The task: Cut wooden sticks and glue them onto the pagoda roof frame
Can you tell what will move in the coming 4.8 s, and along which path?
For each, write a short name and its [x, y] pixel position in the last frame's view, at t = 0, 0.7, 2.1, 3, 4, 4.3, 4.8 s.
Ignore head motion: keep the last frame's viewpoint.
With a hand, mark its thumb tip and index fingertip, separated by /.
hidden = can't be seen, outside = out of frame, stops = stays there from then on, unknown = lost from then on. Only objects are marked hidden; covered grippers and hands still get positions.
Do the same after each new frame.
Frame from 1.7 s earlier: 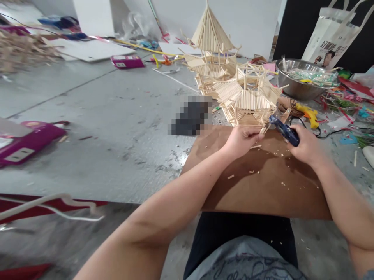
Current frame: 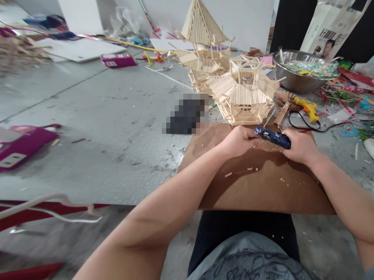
blue pipe cutter: [273, 137] [272, 136] [271, 136] [274, 131] [279, 129] [293, 118] [289, 125]
short wooden stick: [257, 139] [257, 140] [258, 137] [261, 134] [262, 135] [262, 135] [267, 144]
short wooden stick: [261, 148] hidden hidden hidden [256, 143] [265, 139] [269, 146]
left hand: [263, 142]/[260, 147] [263, 141]/[258, 148] [261, 140]/[258, 147] [263, 140]/[259, 148] [252, 143]/[249, 147] [265, 141]/[261, 146] [272, 147]/[270, 150]
right hand: [282, 147]/[281, 140] [280, 147]/[283, 142] [279, 145]/[283, 142] [281, 142]/[285, 137] [284, 138]/[286, 129] [282, 135]/[283, 134] [275, 140]/[276, 139]

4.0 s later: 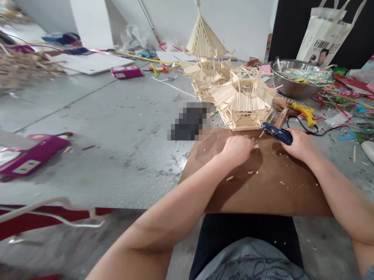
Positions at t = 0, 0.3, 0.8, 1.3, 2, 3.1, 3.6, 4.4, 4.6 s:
blue pipe cutter: [278, 133] [291, 123] [286, 129] [275, 139] [275, 144] [269, 138] [268, 139] [269, 140] [272, 136]
short wooden stick: [261, 139] [261, 140] [267, 148] [266, 152] [266, 151] hidden hidden hidden [259, 140]
short wooden stick: [256, 147] [265, 143] [269, 150] [267, 153] hidden hidden hidden hidden [260, 139]
left hand: [253, 147]/[249, 151] [265, 145]/[261, 150] [271, 150]/[269, 153] [268, 155]/[266, 157] [268, 158]/[269, 157] [254, 141]/[252, 146] [255, 143]/[252, 148] [257, 144]/[255, 150] [257, 144]/[255, 152]
right hand: [284, 142]/[285, 133] [280, 139]/[281, 138] [274, 144]/[275, 143] [272, 148]/[270, 143] [272, 152]/[269, 146] [280, 149]/[278, 137] [280, 150]/[278, 140] [280, 149]/[281, 144] [280, 145]/[284, 140]

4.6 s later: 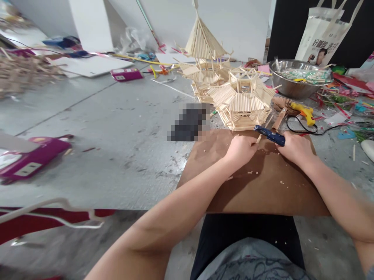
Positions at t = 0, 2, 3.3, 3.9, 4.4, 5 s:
short wooden stick: [258, 140] [241, 139] [236, 133] [235, 136] [239, 138] [244, 140]
short wooden stick: [259, 138] [231, 143] stops
left hand: [257, 144]/[255, 152] [241, 143]/[236, 148] [236, 136]/[231, 139] [234, 137]/[231, 144] [244, 144]/[240, 148] [240, 148]/[239, 153]

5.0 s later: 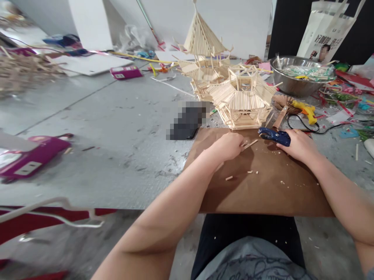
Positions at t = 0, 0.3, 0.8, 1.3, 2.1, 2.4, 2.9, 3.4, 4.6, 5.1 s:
blue pipe cutter: [275, 136] [277, 132] [274, 143] [273, 146] [278, 138] [279, 136] [273, 136] [276, 134] [271, 136] [269, 138]
short wooden stick: [245, 139] [247, 140] [265, 149] [266, 149] [267, 149] [268, 152] [258, 139] hidden hidden hidden
left hand: [240, 147]/[239, 152] [244, 144]/[242, 148] [266, 152]/[266, 154] [269, 155]/[268, 155] [269, 156]/[266, 161] [270, 157]/[262, 163] [258, 144]/[257, 149] unknown
right hand: [279, 145]/[282, 134] [280, 141]/[283, 132] [275, 151]/[270, 142] [275, 152]/[269, 144] [274, 148]/[274, 138] [276, 145]/[275, 137] [279, 147]/[280, 134] [280, 144]/[283, 134] [279, 146]/[280, 135] [277, 149]/[277, 138]

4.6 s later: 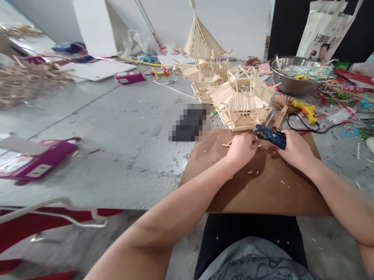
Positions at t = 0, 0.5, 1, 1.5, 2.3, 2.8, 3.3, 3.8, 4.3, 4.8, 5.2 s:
blue pipe cutter: [271, 136] [269, 138] [270, 139] [270, 138] [278, 132] [277, 133] [276, 133] [281, 135] [275, 141] [272, 144] [277, 139]
short wooden stick: hidden hidden hidden hidden [249, 135] [248, 135] [257, 144] [266, 141] [270, 149] stops
short wooden stick: [253, 149] [253, 149] [253, 149] [253, 149] [253, 149] [253, 149] [257, 147] [272, 141] [272, 151] stops
left hand: [257, 140]/[254, 147] [255, 141]/[253, 142] [256, 142]/[255, 143] [257, 143]/[256, 147] [248, 142]/[242, 149] [245, 141]/[243, 144] [251, 148]/[249, 152] [266, 147]/[263, 151] [271, 154]/[271, 155] [269, 152]/[268, 152] [270, 152]/[268, 157]
right hand: [279, 146]/[280, 135] [277, 148]/[277, 138] [281, 149]/[280, 138] [280, 148]/[282, 141] [284, 140]/[287, 132] [283, 141]/[286, 134] [281, 142]/[284, 134] [276, 144]/[276, 133] [277, 149]/[271, 140] [275, 150]/[270, 142] [277, 146]/[273, 139]

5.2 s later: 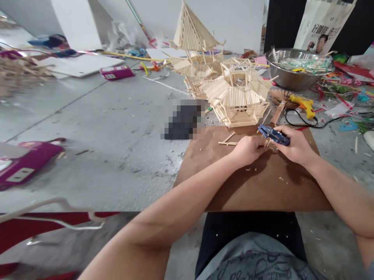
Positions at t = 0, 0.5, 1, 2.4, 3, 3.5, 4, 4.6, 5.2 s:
blue pipe cutter: [275, 135] [273, 136] [271, 131] [266, 135] [267, 135] [278, 126] [278, 129] [278, 131] [284, 124]
short wooden stick: [267, 143] [267, 144] [257, 136] hidden hidden [255, 134] [254, 135] [253, 137] [256, 124]
short wooden stick: [269, 145] [269, 146] [259, 137] hidden hidden [256, 135] [256, 137] [259, 142] [256, 147]
left hand: [268, 149]/[266, 153] [267, 148]/[266, 153] [258, 142]/[257, 147] [255, 139]/[254, 141] [256, 140]/[255, 144] [258, 140]/[253, 149] [261, 141]/[254, 149] [253, 141]/[248, 147] [248, 128]/[250, 129]
right hand: [274, 143]/[270, 135] [274, 144]/[269, 135] [279, 142]/[277, 130] [278, 145]/[278, 134] [277, 145]/[280, 137] [283, 135]/[289, 130] [277, 139]/[288, 129] [274, 138]/[280, 124] [262, 146]/[263, 148]

